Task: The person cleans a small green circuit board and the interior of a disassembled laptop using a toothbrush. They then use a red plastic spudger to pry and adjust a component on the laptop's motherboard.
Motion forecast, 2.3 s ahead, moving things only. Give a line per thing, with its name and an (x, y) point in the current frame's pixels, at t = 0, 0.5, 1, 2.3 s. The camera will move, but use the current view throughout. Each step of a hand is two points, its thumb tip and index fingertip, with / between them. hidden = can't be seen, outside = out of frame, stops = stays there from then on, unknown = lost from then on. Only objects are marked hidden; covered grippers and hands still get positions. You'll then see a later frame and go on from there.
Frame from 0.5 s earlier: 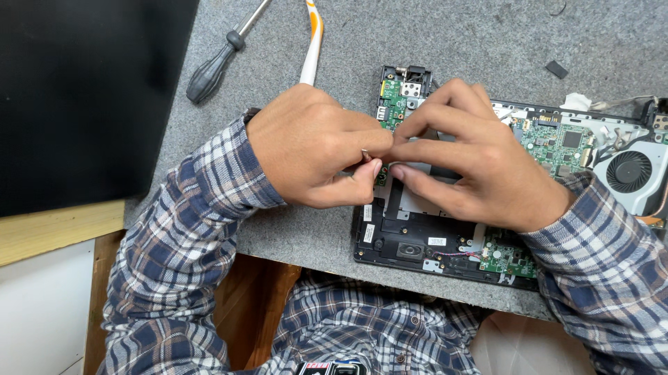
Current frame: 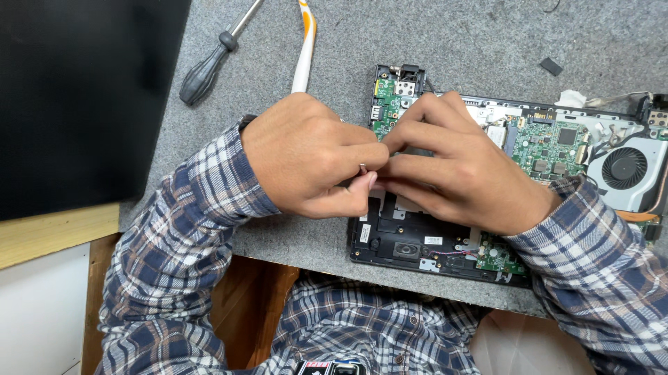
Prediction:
red spudger tool: (365, 171) (353, 159) (355, 161) (361, 161)
left hand: (369, 175)/(353, 167) (358, 158)/(345, 160) (360, 154)/(346, 159) (370, 157)/(352, 159)

